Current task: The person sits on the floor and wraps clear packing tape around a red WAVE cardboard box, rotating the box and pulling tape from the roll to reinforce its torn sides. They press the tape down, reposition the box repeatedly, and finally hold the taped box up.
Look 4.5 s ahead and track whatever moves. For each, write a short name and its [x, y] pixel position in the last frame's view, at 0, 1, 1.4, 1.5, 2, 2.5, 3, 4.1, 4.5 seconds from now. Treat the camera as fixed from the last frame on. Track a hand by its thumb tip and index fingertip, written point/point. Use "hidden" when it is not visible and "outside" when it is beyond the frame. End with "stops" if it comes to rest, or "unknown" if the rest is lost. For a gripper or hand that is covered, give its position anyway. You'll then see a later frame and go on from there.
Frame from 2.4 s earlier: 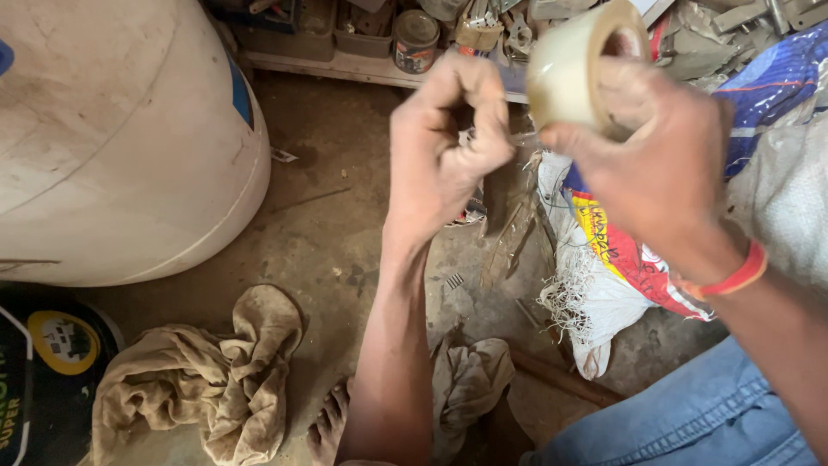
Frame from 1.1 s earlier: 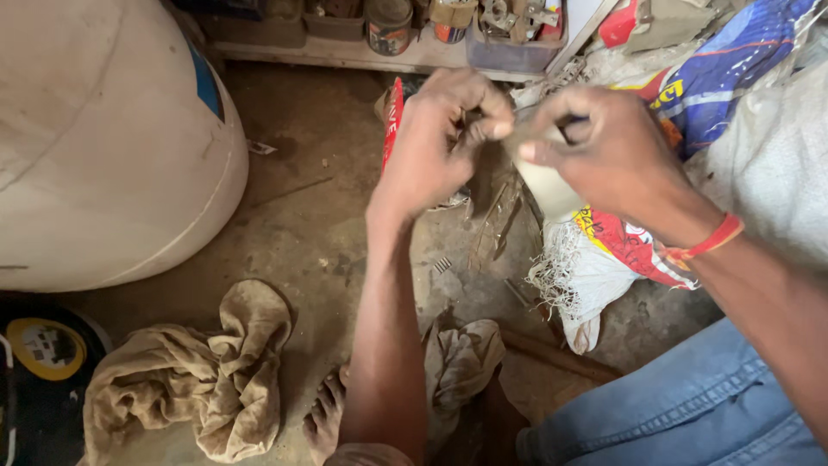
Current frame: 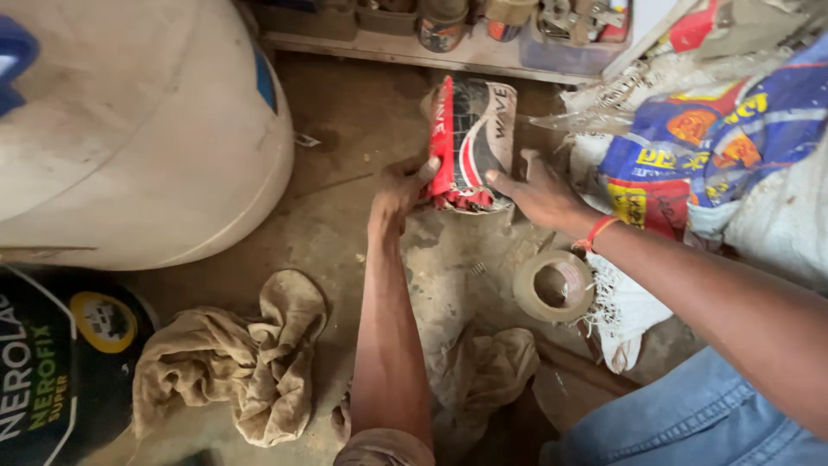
red and black WAVE cardboard box: [471, 145] [506, 182] [473, 163] [464, 159] [464, 150] [504, 170] [494, 151] [490, 144] [453, 144]
left hand: [436, 163]/[438, 166] [499, 184]/[517, 215] [446, 173]/[506, 208] [442, 174]/[492, 231] [434, 157]/[415, 110] [497, 170]/[491, 118] [486, 162]/[454, 121] [455, 140]/[450, 113] [477, 147]/[427, 144]
right hand: [485, 175]/[518, 155] [522, 159]/[517, 129] [470, 152]/[461, 99] [464, 156]/[460, 89] [491, 179]/[515, 65] [527, 205]/[559, 120] [515, 193]/[535, 108] [509, 142]/[496, 98] [507, 189]/[472, 76]

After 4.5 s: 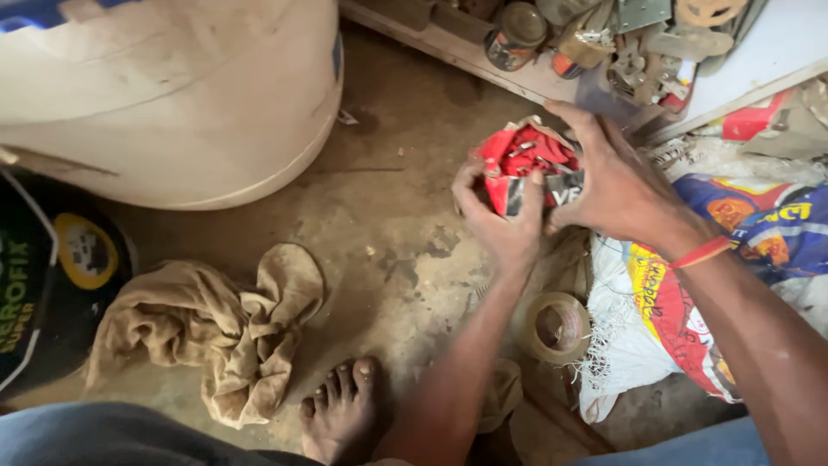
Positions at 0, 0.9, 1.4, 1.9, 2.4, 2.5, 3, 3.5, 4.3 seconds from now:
roll of clear packing tape: [554, 326] [554, 326] [554, 326] [554, 326] [554, 326] [554, 326] [554, 326] [554, 326] [679, 266]
red and black WAVE cardboard box: [528, 171] [526, 180] [516, 182] [520, 185] [526, 187] [528, 186] [531, 178] [552, 171] [542, 172]
left hand: [534, 177]/[483, 160] [532, 199]/[511, 185] [492, 227]/[485, 181] [484, 163]/[503, 149] [496, 172]/[496, 147] [497, 163]/[507, 142] [526, 170]/[519, 124] [510, 138]/[521, 113] [498, 131]/[515, 118]
right hand: [549, 226]/[550, 107] [545, 240]/[503, 153] [537, 238]/[494, 155] [535, 238]/[502, 162] [533, 238]/[505, 164] [531, 235]/[507, 163] [536, 223]/[517, 146] [583, 217]/[600, 209] [666, 254]/[657, 247]

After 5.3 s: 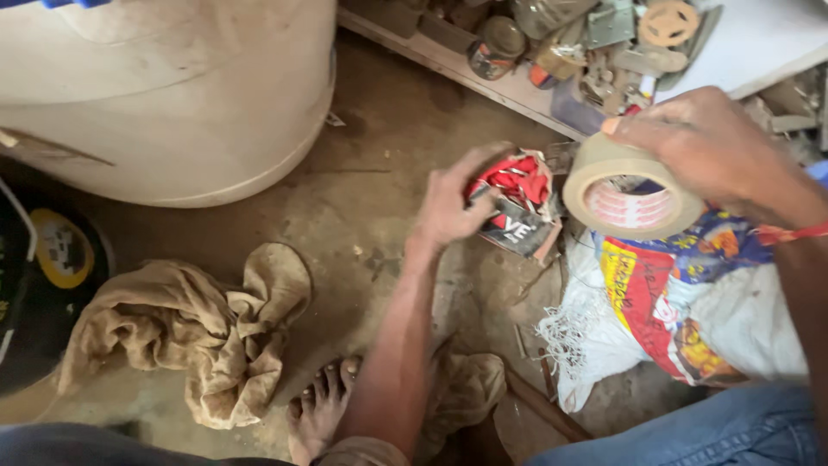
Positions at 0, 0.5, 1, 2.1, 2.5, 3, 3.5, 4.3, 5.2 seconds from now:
roll of clear packing tape: [630, 188] [641, 170] [613, 173] [622, 102] [626, 100] [632, 110] [628, 164] [618, 194] [544, 278]
red and black WAVE cardboard box: [515, 201] [522, 201] [512, 202] [512, 202] [512, 202] [521, 192] [526, 198] [549, 216] [565, 191]
left hand: [492, 191]/[496, 151] [490, 168]/[494, 144] [529, 142]/[543, 129] [431, 207]/[434, 200] [462, 242]/[464, 235] [503, 204]/[469, 126] [521, 231]/[514, 128] [545, 189]/[552, 159] [540, 144]/[537, 141]
right hand: [619, 132]/[618, 151] [632, 107]/[632, 132] [589, 142]/[584, 146] [648, 72]/[602, 47] [646, 76]/[603, 48] [646, 93]/[606, 64] [637, 156]/[597, 122] [622, 185]/[584, 151] [553, 280]/[551, 234]

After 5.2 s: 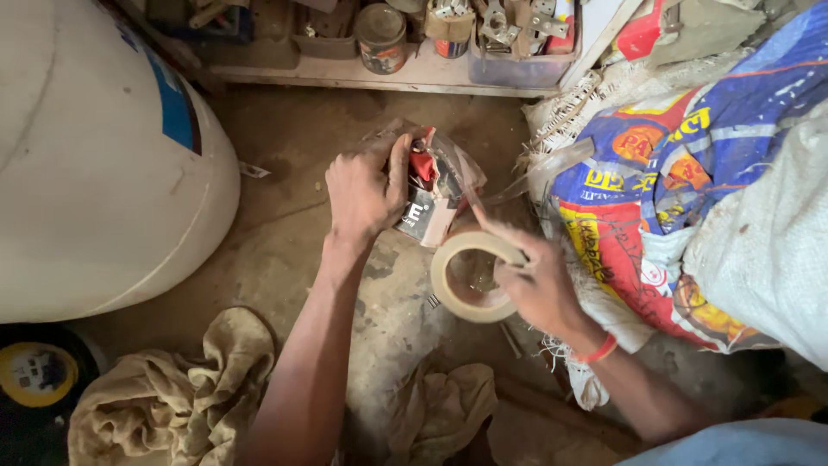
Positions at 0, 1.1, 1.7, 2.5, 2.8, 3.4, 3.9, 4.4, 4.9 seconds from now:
roll of clear packing tape: [480, 276] [372, 268] [323, 287] [394, 254] [365, 301] [315, 301] [353, 296] stops
red and black WAVE cardboard box: [431, 185] [434, 163] [420, 171] [446, 127] [441, 145] [438, 151] stops
left hand: [406, 138]/[411, 133] [421, 92]/[418, 99] [424, 188]/[435, 118] [468, 103]/[415, 76] [464, 111]/[426, 66] [454, 185]/[437, 86] [440, 189]/[380, 96] [446, 190]/[390, 103] [414, 199]/[402, 87]
right hand: [503, 271]/[484, 221] [388, 272]/[430, 201] [376, 271]/[420, 206] [441, 230]/[468, 161] [402, 263]/[435, 169] [375, 277]/[416, 197] [381, 285]/[402, 244] [431, 317]/[429, 291] [446, 247]/[445, 240]

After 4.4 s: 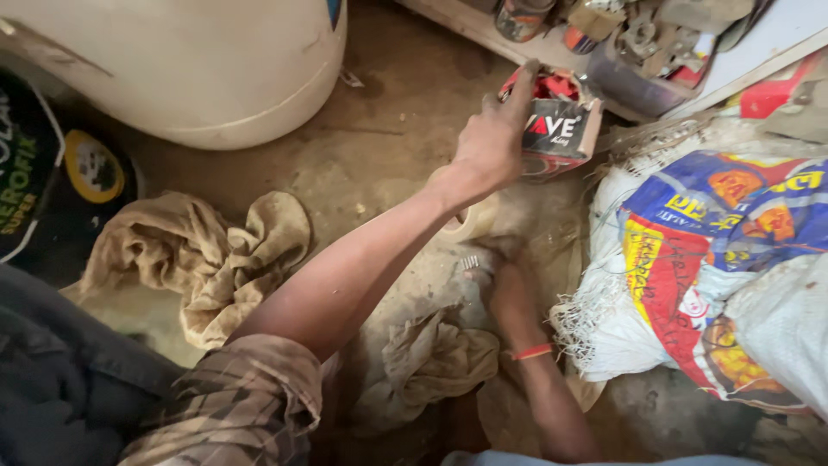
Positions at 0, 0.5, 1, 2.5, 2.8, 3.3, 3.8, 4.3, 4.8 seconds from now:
red and black WAVE cardboard box: [550, 123] [551, 126] [548, 121] [537, 119] [544, 105] [534, 135] [518, 188] [502, 220] [508, 231]
left hand: [532, 164]/[527, 60] [498, 161]/[541, 51] [479, 164]/[546, 51] [494, 132]/[553, 47] [491, 137]/[543, 50] [493, 190]/[523, 61] [494, 186]/[487, 165] [537, 131]/[524, 93] [539, 178]/[538, 157]
right hand: [466, 273]/[475, 249] [516, 211]/[520, 204] [505, 173]/[513, 163] [529, 146]/[566, 111] [513, 129]/[569, 103] [506, 177]/[563, 156] [506, 263]/[554, 226] [597, 242]/[645, 194] [600, 161]/[606, 144]

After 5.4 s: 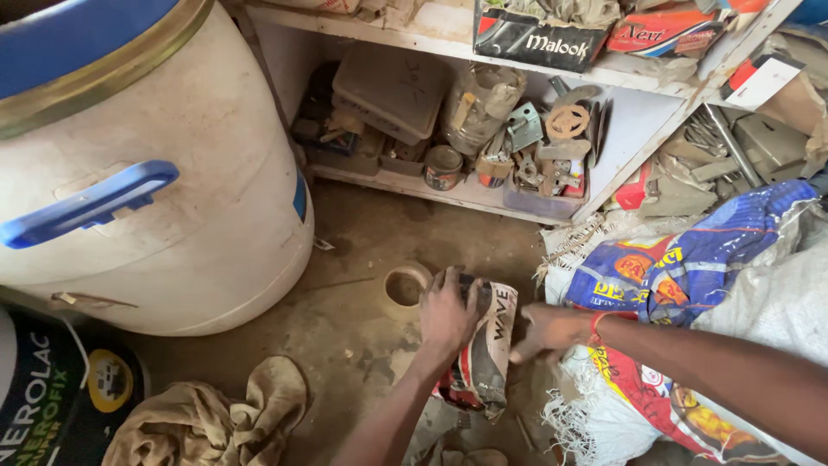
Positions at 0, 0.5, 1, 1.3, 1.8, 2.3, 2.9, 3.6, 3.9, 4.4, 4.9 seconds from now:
red and black WAVE cardboard box: [476, 343] [478, 342] [477, 342] [473, 339] [477, 342] [476, 342] [473, 342] [471, 341] [471, 341] [466, 368] [469, 346]
large beige rag: [213, 421] [213, 421] [213, 421] [213, 421] [213, 421] [213, 421] [213, 421] [291, 419] [479, 305] [458, 313] [441, 320]
small grey-brown rag: [459, 456] [459, 456] [459, 456] [459, 456] [459, 456] [459, 456] outside outside stops
left hand: [477, 282]/[460, 268] [476, 277]/[462, 273] [467, 284]/[447, 274] [436, 308]/[414, 324] [467, 306]/[437, 309] [470, 316]/[433, 302] [449, 312]/[435, 316] [340, 346]/[327, 319] [474, 247]/[471, 236] [426, 316]/[421, 322] [429, 332]/[431, 326]
right hand: [512, 348]/[521, 318] [529, 318]/[533, 328] [517, 349]/[513, 351] [485, 329]/[488, 333] [496, 348]/[493, 338] outside/[516, 461] outside [457, 409]/[438, 362] [500, 288]/[490, 272] [469, 354]/[443, 327] [489, 353]/[467, 343]

